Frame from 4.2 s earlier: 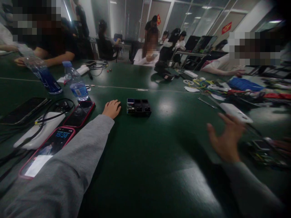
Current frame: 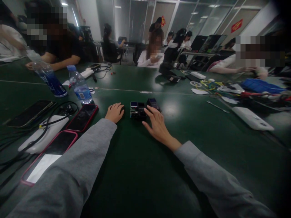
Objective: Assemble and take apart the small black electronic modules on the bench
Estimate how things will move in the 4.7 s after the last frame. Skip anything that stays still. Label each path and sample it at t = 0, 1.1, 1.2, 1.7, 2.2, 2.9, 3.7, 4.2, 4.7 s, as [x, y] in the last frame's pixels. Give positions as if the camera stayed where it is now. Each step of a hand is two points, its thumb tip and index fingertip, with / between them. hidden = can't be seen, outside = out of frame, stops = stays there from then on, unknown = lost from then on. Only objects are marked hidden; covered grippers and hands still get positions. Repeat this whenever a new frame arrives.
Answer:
black module casing: [141, 110] [141, 108] [141, 108] [140, 108] [141, 109] [141, 112] [144, 116] stops
right hand: [145, 121]/[146, 107] [135, 123]/[134, 113] [135, 123]/[134, 114] [136, 122]/[133, 116] [136, 122]/[133, 116] [139, 121]/[137, 113] [144, 120]/[146, 111] [154, 113]/[154, 107] [144, 122]/[144, 111]

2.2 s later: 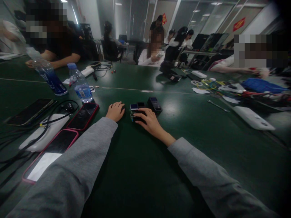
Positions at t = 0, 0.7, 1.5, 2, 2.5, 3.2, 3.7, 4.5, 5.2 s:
black module casing: [141, 108] [142, 111] [145, 115] [146, 115] [145, 114] [147, 113] [146, 111] [148, 113] [151, 113]
right hand: [137, 121]/[134, 115] [140, 120]/[138, 111] [145, 119]/[147, 110] [155, 112]/[155, 106] [145, 121]/[145, 110] [147, 118]/[149, 108] [138, 126]/[135, 114] [154, 112]/[153, 110] [152, 113]/[156, 108]

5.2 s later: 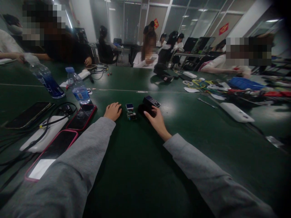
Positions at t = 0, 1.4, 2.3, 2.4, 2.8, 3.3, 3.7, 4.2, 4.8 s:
black module casing: [146, 111] [257, 152] stops
green circuit board with small screen: [131, 111] [131, 111] [133, 111] [133, 111] [134, 110] [135, 111] [135, 110] [137, 109] [175, 131]
right hand: [147, 111]/[150, 107] [201, 128]/[210, 115] [134, 115]/[134, 106] [134, 115]/[135, 106] [136, 113]/[137, 108] [133, 114]/[138, 106] [139, 110]/[138, 107] [134, 112]/[140, 102] [174, 136]/[175, 123]

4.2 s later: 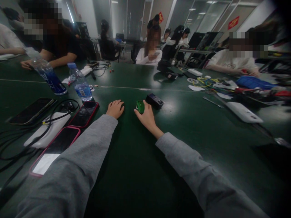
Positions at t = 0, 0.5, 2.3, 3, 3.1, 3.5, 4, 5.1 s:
black module casing: [272, 155] [272, 155] hidden hidden hidden [138, 114] [140, 108] [135, 110]
green circuit board with small screen: [140, 107] [179, 130] hidden hidden hidden [137, 111] [139, 105] [134, 109]
right hand: [136, 110]/[143, 100] [178, 135]/[179, 122] unknown

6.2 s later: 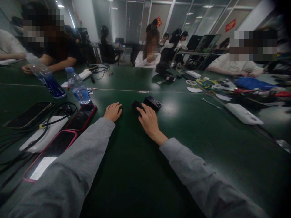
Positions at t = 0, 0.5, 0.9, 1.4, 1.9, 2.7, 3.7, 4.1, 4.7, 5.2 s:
black module casing: [153, 104] [153, 104] [153, 104] [152, 105] [155, 108] [159, 107] stops
black module casing: [138, 108] [137, 107] [136, 109] [137, 109] [137, 109] [137, 109] [131, 110] stops
right hand: [141, 116]/[137, 108] [134, 119]/[130, 112] [139, 113]/[136, 106] [154, 111]/[154, 103] [156, 116]/[159, 108] [156, 112]/[159, 104] [130, 120]/[130, 108] [130, 120]/[130, 107] [130, 119]/[130, 107] [130, 117]/[130, 107]

